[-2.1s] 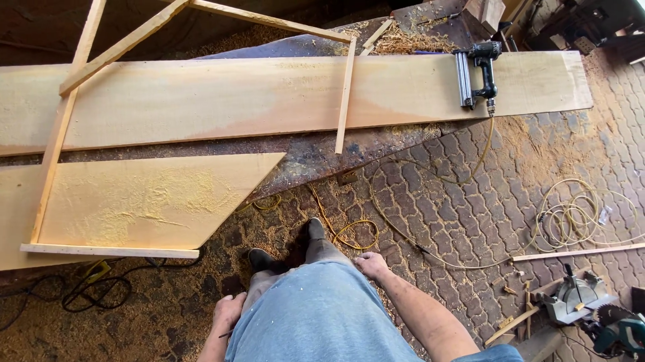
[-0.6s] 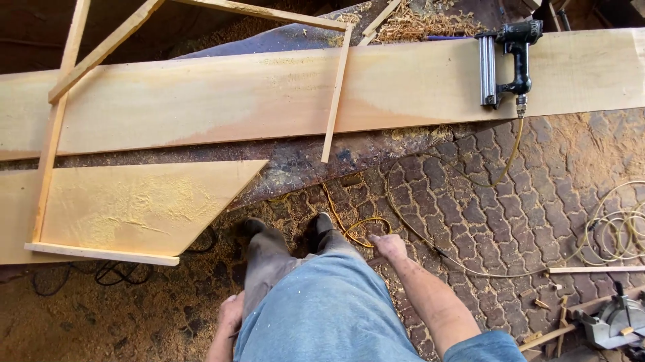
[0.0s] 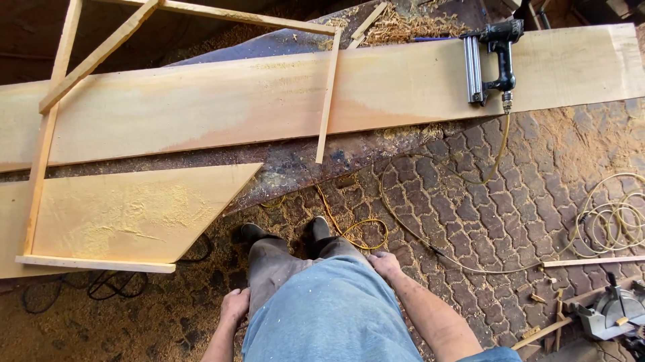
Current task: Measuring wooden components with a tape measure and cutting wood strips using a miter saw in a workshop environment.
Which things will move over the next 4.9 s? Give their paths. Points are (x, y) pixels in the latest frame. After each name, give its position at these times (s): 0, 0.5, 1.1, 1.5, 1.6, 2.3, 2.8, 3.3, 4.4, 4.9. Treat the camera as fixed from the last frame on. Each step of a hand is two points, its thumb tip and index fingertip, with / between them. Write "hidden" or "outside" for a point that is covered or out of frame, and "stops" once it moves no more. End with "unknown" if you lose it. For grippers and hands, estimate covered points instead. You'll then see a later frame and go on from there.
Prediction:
left hand: (249, 287)/(239, 288) (247, 293)/(245, 302) (247, 299)/(243, 305) (247, 298)/(245, 303) (247, 298)/(244, 302) (248, 295)/(243, 298) (250, 297)/(244, 300) (250, 294)/(244, 295) (245, 289)/(245, 294) (230, 307)/(225, 310)
right hand: (368, 255)/(373, 255) (365, 249)/(368, 250) (359, 247)/(363, 247) (360, 250)/(366, 248) (360, 250)/(365, 248) (361, 246)/(365, 247) (362, 247)/(366, 247) (366, 250)/(369, 250) (362, 247)/(365, 246) (341, 252)/(344, 253)

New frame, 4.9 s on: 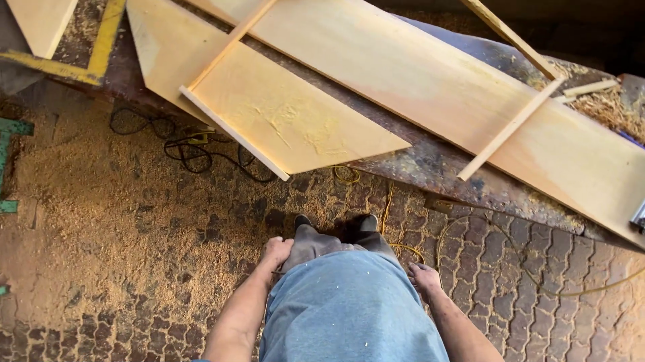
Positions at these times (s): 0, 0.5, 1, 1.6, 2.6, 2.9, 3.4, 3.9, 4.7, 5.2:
red tape measure: hidden hidden hidden hidden hidden hidden hidden hidden (352, 223) (345, 196)
black marker pen: hidden (255, 275) hidden hidden (242, 288) (236, 287) (238, 283) hidden hidden hidden
left hand: (293, 241)/(283, 239) (267, 249)/(263, 254) (259, 262)/(254, 263) (260, 256)/(254, 254) (263, 255)/(254, 254) (258, 254)/(250, 251) (262, 256)/(254, 256) (310, 241)/(299, 241) (307, 234)/(302, 237) (260, 198)/(248, 208)
right hand: (409, 264)/(408, 266) (378, 259)/(377, 261) (372, 279)/(378, 279) (375, 269)/(376, 271) (368, 281)/(370, 281) (364, 281)/(366, 283) (368, 277)/(371, 277) (363, 257)/(366, 251) (408, 215)/(408, 217) (453, 195)/(454, 192)

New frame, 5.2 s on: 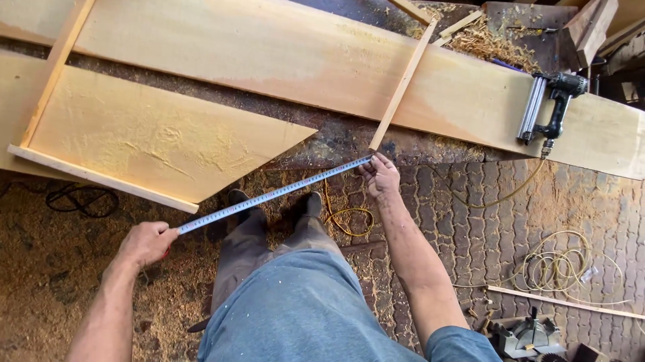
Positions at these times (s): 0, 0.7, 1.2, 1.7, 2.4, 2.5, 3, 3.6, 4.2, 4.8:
red tape measure: (270, 196) (279, 187) (280, 186) (275, 189) (272, 189) (272, 188) (281, 184) (282, 185) (284, 186) (291, 200)
left hand: (176, 233)/(167, 249) (178, 222)/(166, 236) (180, 221)/(170, 234) (180, 222)/(171, 234) (179, 221)/(171, 231) (179, 220)/(170, 229) (178, 221)/(172, 232) (177, 222)/(171, 231) (177, 223)/(172, 232) (194, 239)/(190, 248)
right hand: (374, 157)/(374, 154) (379, 155)/(380, 147) (379, 154)/(379, 146) (378, 156)/(379, 148) (376, 155)/(375, 148) (375, 155)/(375, 148) (377, 153)/(378, 145) (377, 154)/(379, 145) (378, 154)/(380, 146) (383, 167)/(382, 160)

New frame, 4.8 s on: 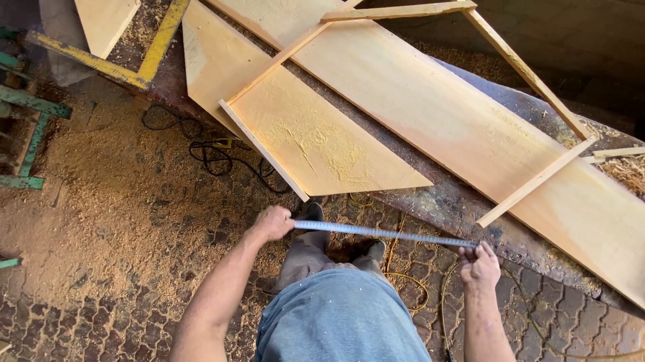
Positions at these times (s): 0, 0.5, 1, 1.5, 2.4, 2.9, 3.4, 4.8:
red tape measure: (381, 233) (361, 261) (330, 235) (310, 225) (312, 225) (317, 235) (332, 242) (332, 175)
left hand: (291, 223)/(285, 229) (308, 275)/(298, 278) (316, 241)/(308, 250) (325, 208)/(317, 217) (329, 208)/(320, 218) (330, 220)/(322, 230) (345, 228)/(336, 237) (347, 160)/(337, 168)
right hand: (481, 248)/(482, 242) (422, 249)/(423, 245) (386, 251)/(385, 245) (406, 314)/(403, 314) (377, 303)/(376, 302) (391, 299)/(391, 298) (406, 305)/(405, 304) (368, 314)/(366, 313)

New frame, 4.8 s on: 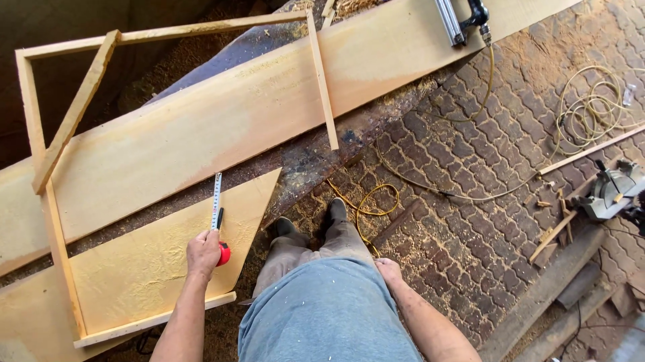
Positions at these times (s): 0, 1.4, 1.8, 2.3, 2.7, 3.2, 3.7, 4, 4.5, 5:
red tape measure: (223, 253) (225, 254) (226, 255) (224, 255) (230, 251) (297, 267) (303, 296) (290, 331) (283, 307) (293, 335)
left hand: (215, 231)/(218, 244) (216, 231)/(219, 240) (216, 231)/(219, 240) (214, 232)/(219, 243) (215, 231)/(221, 240) (287, 243)/(289, 254) (296, 272)/(300, 284) (283, 315)/(286, 316) (279, 287)/(281, 293) (285, 312)/(290, 324)
right hand: (374, 262)/(373, 262) (373, 273)/(372, 272) (368, 269)/(368, 268) (372, 259)/(372, 259) (386, 242)/(386, 242) (370, 201)/(368, 197) (344, 191)/(343, 188) (385, 198)/(387, 198) (374, 208)/(375, 207) (380, 197)/(381, 195)

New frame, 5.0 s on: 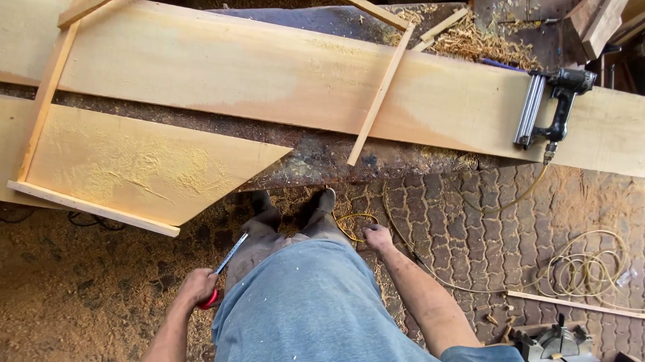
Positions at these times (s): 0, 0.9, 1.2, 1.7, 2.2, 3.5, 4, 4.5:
red tape measure: (209, 298) (378, 207) (406, 185) (445, 119) stops
left hand: (215, 274)/(213, 286) (378, 183)/(365, 195) (368, 211)/(359, 210) (249, 256)/(237, 266) (246, 280)/(240, 277) (304, 242)/(295, 245) (319, 234)/(314, 245) (218, 232)/(219, 242)
right hand: (363, 229)/(365, 227) (371, 205)/(365, 200) (403, 181)/(402, 178) (441, 116)/(449, 118) (401, 222)/(396, 231) (460, 150)/(461, 143) (438, 150)/(436, 142) (384, 142)/(378, 120)

